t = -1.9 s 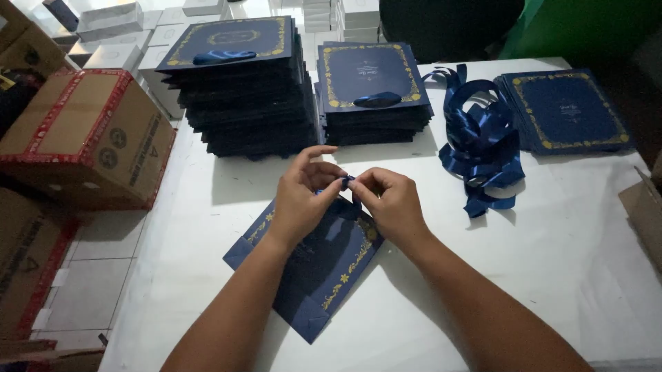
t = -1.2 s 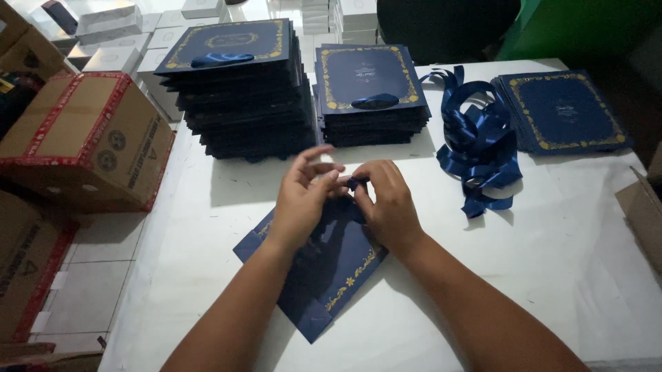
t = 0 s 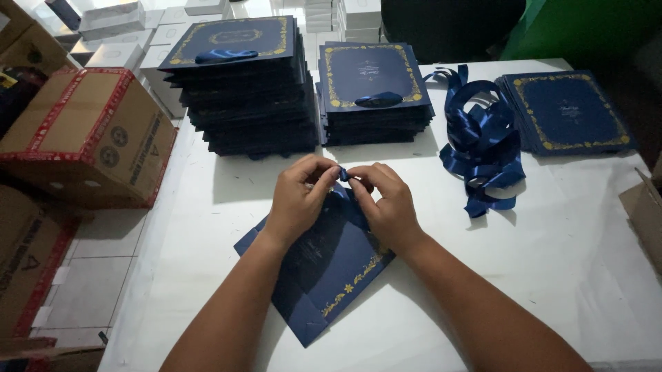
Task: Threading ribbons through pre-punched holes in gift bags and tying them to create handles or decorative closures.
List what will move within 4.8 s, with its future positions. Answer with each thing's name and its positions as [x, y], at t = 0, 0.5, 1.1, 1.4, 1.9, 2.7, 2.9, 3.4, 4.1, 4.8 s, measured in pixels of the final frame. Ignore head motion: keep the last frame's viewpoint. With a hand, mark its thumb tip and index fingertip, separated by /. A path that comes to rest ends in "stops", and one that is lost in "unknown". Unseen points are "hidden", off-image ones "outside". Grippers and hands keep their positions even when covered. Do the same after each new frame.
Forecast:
navy gift bag with gold border: [316, 266] [315, 265] [318, 268] [317, 263] [316, 262] [315, 261] [316, 261] [330, 254] [419, 270] [400, 238]
blue satin ribbon: [342, 183] [344, 187] [347, 193] [354, 172] [361, 180] [365, 188] [373, 189] [407, 146] [465, 254] [371, 244]
left hand: [336, 167]/[342, 169] [343, 169]/[345, 169] [346, 172]/[347, 168] [362, 197]/[370, 184] [363, 192]/[366, 194] [359, 192]/[363, 193] [367, 194]/[371, 196] [334, 201]/[331, 171] [364, 300]/[373, 298] [367, 281]/[358, 292]
right hand: [352, 179]/[347, 174] [356, 181]/[345, 187] [353, 180]/[349, 196] [355, 176]/[351, 177] [366, 169]/[354, 171] [376, 186]/[379, 183] [386, 183]/[385, 182] [440, 122]/[443, 119] [444, 222]/[470, 218] [377, 291]/[379, 225]

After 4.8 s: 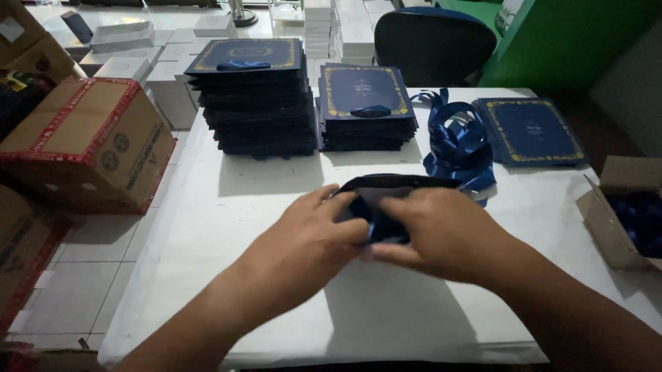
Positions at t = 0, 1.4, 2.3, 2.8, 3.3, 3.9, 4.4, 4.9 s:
navy gift bag with gold border: [388, 212] [452, 116] [359, 89] [362, 96] [363, 88] stops
blue satin ribbon: [364, 214] [459, 163] [359, 104] [352, 107] [365, 103] stops
navy gift bag with gold border: [534, 130] [534, 130] [534, 130] [534, 130] [536, 127] [495, 121] [344, 231] [349, 241]
left hand: [360, 241]/[353, 248] [396, 221]/[381, 192] [376, 223]/[388, 194] [374, 227]/[387, 199] [376, 219]/[384, 193] [364, 191]/[363, 168] [363, 195]/[363, 164] [378, 226]/[376, 192]
right hand: [368, 255]/[371, 205] [501, 141]/[506, 137] [362, 95]/[377, 71] [327, 107]/[347, 91] [492, 161]/[527, 137] [511, 134]/[520, 161] [347, 258]/[360, 215] [473, 151]/[472, 149]

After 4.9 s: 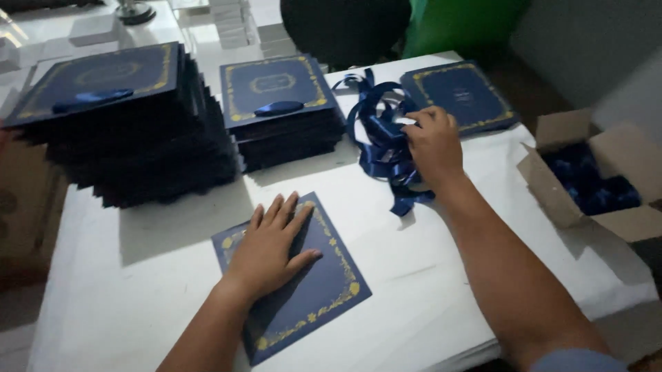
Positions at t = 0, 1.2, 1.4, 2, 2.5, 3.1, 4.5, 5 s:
blue satin ribbon: [405, 139] [294, 197] [296, 196] [279, 227] [278, 228] [279, 227] [279, 233] [278, 234]
left hand: [321, 250]/[312, 208] [233, 228]/[234, 236] [256, 229]/[260, 233] [278, 242]/[278, 235] [272, 231]/[270, 237] [270, 234]/[271, 226] [273, 239]/[277, 230] [273, 236]/[265, 205]
right hand: [407, 134]/[405, 133] [389, 162]/[376, 162] [411, 149]/[410, 129] [281, 233]/[278, 214] [280, 236]/[275, 219] [284, 234]/[277, 227] [283, 240]/[279, 241] [280, 235]/[280, 231]

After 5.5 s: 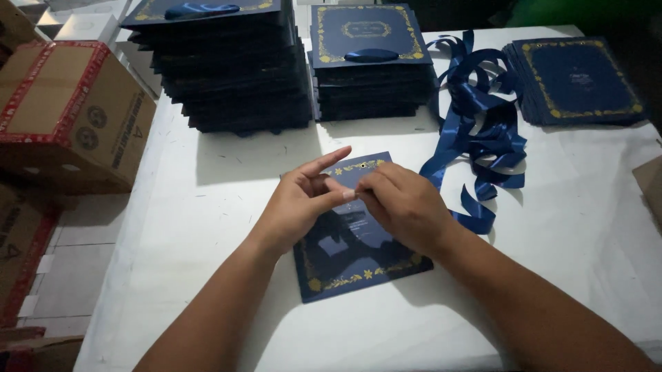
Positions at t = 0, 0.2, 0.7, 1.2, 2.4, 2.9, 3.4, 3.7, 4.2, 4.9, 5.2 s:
navy gift bag with gold border: [356, 225] [356, 225] [353, 233] [360, 260] [367, 271] [368, 273] [369, 273] [368, 270] stops
blue satin ribbon: [358, 192] [369, 186] [386, 175] [376, 193] [372, 195] [373, 198] [372, 199] [371, 195] [373, 206] [351, 190] [363, 185]
left hand: [356, 198]/[352, 149] [347, 179]/[345, 151] [363, 195]/[351, 163] [345, 181]/[350, 175] [350, 203]/[365, 150] [353, 201]/[365, 148] [351, 205]/[367, 162] [350, 201]/[365, 160] [348, 182]/[349, 143] [356, 189]/[364, 162] [374, 194]/[372, 186]
right hand: [360, 189]/[356, 187] [366, 182]/[369, 181] [377, 178]/[382, 177] [367, 193]/[370, 194] [365, 197]/[370, 200] [365, 199]/[369, 204] [363, 202]/[368, 203] [362, 200]/[357, 177] [357, 214]/[359, 186] [375, 208]/[373, 165] [380, 187]/[376, 168]

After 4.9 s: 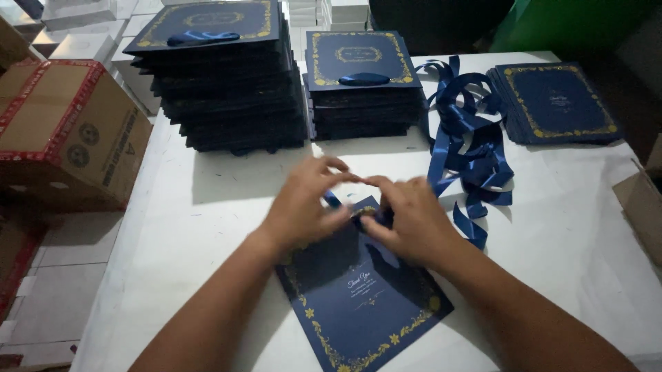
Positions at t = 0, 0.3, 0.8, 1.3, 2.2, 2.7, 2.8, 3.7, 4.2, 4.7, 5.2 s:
navy gift bag with gold border: [361, 284] [361, 285] [359, 288] [359, 286] [378, 285] stops
blue satin ribbon: [346, 207] [358, 202] [315, 175] [289, 172] [388, 188] [356, 151] [356, 145] [391, 170] [384, 199] [375, 204] [375, 204]
left hand: [352, 206]/[359, 180] [369, 210]/[367, 203] [284, 132]/[289, 117] [225, 114]/[208, 88] [388, 243]/[403, 201] [313, 163]/[302, 122] [313, 160]/[298, 120] [392, 253]/[419, 212] [363, 187]/[363, 191] [364, 200]/[360, 200] [377, 201]/[373, 209]
right hand: [370, 225]/[368, 182] [375, 204]/[371, 185] [354, 197]/[356, 222] [357, 195]/[354, 223] [381, 223]/[362, 202] [399, 175]/[399, 162] [407, 163]/[406, 154] [413, 186]/[403, 169] [379, 197]/[371, 184] [385, 196]/[372, 173] [378, 193]/[366, 172]

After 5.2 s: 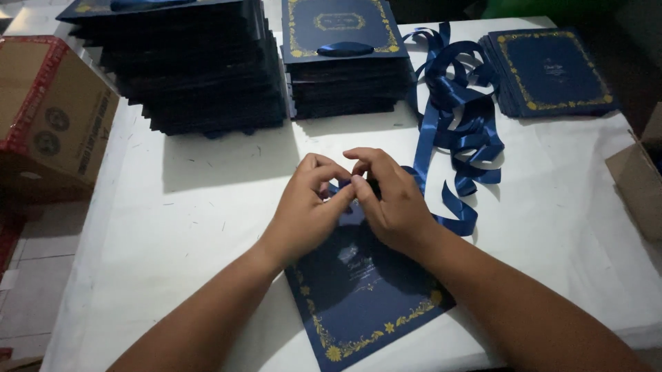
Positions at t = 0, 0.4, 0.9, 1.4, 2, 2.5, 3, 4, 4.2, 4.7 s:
blue satin ribbon: [357, 187] [355, 181] [353, 176] [349, 174] [350, 175] [350, 176] [350, 176] [350, 175] [351, 176] [353, 181]
left hand: [359, 184]/[355, 192] [347, 176]/[346, 175] [343, 168]/[346, 164] [342, 173]/[347, 162] [342, 174]/[347, 165] [344, 173]/[347, 164] [344, 172]/[347, 166] [339, 174]/[344, 166] [342, 177]/[346, 169] [334, 176]/[342, 170]
right hand: [358, 175]/[346, 152] [347, 180]/[343, 165] [351, 167]/[349, 171] [351, 168]/[348, 170] [351, 171]/[348, 173] [350, 171]/[347, 172] [349, 172]/[347, 172] [353, 171]/[347, 169] [356, 174]/[348, 169] [352, 179]/[345, 180]

